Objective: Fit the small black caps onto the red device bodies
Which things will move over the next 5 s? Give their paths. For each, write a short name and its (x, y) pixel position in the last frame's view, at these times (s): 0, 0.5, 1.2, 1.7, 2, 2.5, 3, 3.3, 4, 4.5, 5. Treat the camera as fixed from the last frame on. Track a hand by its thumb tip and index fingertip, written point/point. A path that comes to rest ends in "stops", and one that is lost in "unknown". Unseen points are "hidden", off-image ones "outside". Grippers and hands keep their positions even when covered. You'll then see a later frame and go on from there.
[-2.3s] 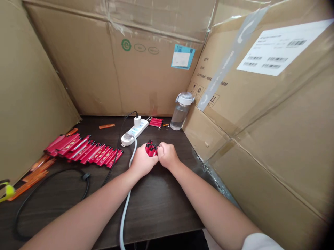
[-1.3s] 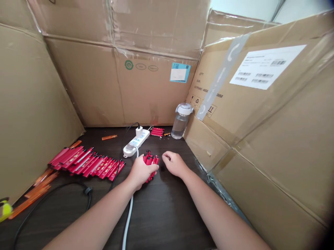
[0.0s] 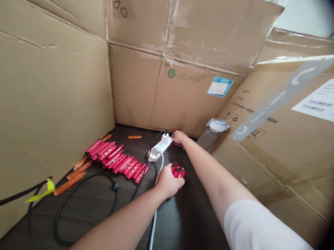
bunch of red device bodies: (177, 172) (176, 169) (179, 170) (181, 171) (181, 172) (180, 171) (180, 171) (182, 171) (171, 166) (178, 172) (175, 171)
left hand: (184, 181)/(179, 173) (182, 177)/(178, 170) (187, 180)/(183, 169) (186, 178)/(186, 171) (187, 179)/(186, 172) (184, 178)/(183, 172) (178, 178)/(178, 172) (186, 178)/(182, 173) (182, 167)/(175, 164) (191, 178)/(183, 171) (188, 175)/(179, 170)
right hand: (172, 139)/(173, 139) (186, 173)/(184, 172) (191, 173)/(191, 173) (194, 175)/(194, 173) (194, 173)/(195, 174) (199, 169)/(200, 171) (187, 174)/(191, 176) (186, 173)/(191, 174) (181, 190)/(177, 186) (190, 177)/(188, 178) (188, 177)/(187, 186)

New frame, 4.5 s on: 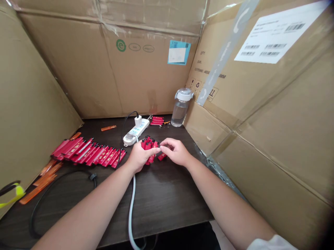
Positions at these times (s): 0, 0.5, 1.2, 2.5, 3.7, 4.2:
right hand: (160, 148)/(160, 150) (159, 149)/(160, 157) (160, 152)/(163, 160) (164, 145)/(166, 152) (165, 144)/(166, 150) (163, 149)/(163, 151)

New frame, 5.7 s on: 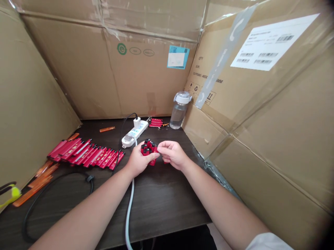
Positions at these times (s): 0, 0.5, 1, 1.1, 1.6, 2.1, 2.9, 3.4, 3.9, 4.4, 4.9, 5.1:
bunch of red device bodies: (149, 149) (149, 150) (150, 151) (150, 150) (150, 152) (152, 153) (151, 152) (153, 153) (153, 153) (153, 158) (150, 157) (149, 153)
left hand: (159, 154)/(153, 151) (160, 154)/(154, 152) (160, 156)/(154, 153) (160, 155)/(154, 152) (156, 156)/(152, 153) (158, 157)/(151, 156) (162, 153)/(158, 149) (163, 155)/(159, 150) (162, 154)/(160, 149) (162, 159)/(160, 156) (162, 156)/(158, 154) (162, 154)/(157, 150)
right hand: (158, 148)/(160, 150) (158, 149)/(158, 151) (159, 149)/(160, 153) (159, 149)/(160, 152) (164, 149)/(163, 152) (164, 147)/(163, 149) (159, 146)/(159, 149) (161, 148)/(160, 153) (162, 147)/(162, 151) (164, 145)/(164, 152) (162, 147)/(162, 151) (157, 151)/(158, 150)

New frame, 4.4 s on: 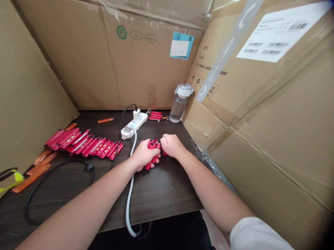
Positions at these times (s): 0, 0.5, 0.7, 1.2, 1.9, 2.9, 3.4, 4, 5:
bunch of red device bodies: (153, 149) (150, 148) (149, 144) (151, 142) (148, 143) (149, 142) (152, 142) stops
left hand: (161, 150)/(160, 147) (161, 148)/(158, 145) (162, 145)/(157, 142) (161, 149)/(156, 142) (158, 144)/(153, 142) (159, 144)/(153, 142) (163, 148)/(161, 135) (160, 143)/(158, 139) (160, 143)/(158, 145)
right hand: (164, 137)/(163, 144) (162, 138)/(162, 143) (157, 142)/(158, 141) (157, 143)/(160, 143) (164, 134)/(168, 135) (161, 134)/(162, 137) (155, 144)/(154, 145) (162, 141)/(157, 143) (160, 139)/(159, 144)

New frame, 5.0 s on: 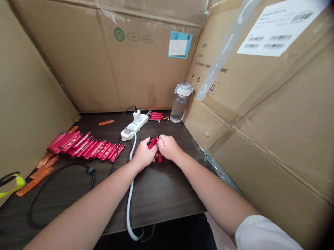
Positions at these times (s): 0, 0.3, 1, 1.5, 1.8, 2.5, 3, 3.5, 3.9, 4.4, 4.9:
bunch of red device bodies: (152, 142) (149, 144) (149, 140) (149, 141) (144, 138) (148, 144) (150, 145) (149, 140) (152, 142) (153, 146) (154, 143)
red device body: hidden hidden hidden hidden (156, 143) (153, 153) (153, 153) (153, 153) (153, 153) hidden hidden
left hand: (161, 145)/(158, 146) (160, 144)/(156, 142) (160, 142)/(155, 138) (161, 145)/(158, 142) (153, 142)/(151, 138) (150, 146)/(150, 145) (154, 148)/(154, 147) (157, 141)/(153, 139) (161, 142)/(158, 142) (162, 142)/(160, 146) (159, 145)/(159, 136)
right hand: (160, 140)/(160, 146) (160, 142)/(162, 146) (158, 142)/(158, 142) (159, 139)/(163, 141) (164, 136)/(168, 137) (164, 139)/(165, 140) (162, 130)/(156, 129) (167, 134)/(159, 135) (160, 139)/(158, 140) stops

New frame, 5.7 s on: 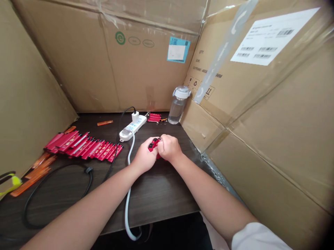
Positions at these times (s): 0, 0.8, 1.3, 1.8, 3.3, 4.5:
bunch of red device bodies: (153, 144) (156, 146) (151, 146) (150, 146) (149, 143) (143, 141)
left hand: (161, 146)/(161, 140) (161, 147)/(163, 140) (157, 149)/(154, 150) (158, 149)/(154, 151) (159, 143)/(155, 140) (148, 138)/(148, 132)
right hand: (160, 141)/(160, 145) (165, 134)/(162, 141) (161, 143)/(163, 145) (161, 143)/(158, 146) (157, 145)/(156, 145) (163, 138)/(161, 137)

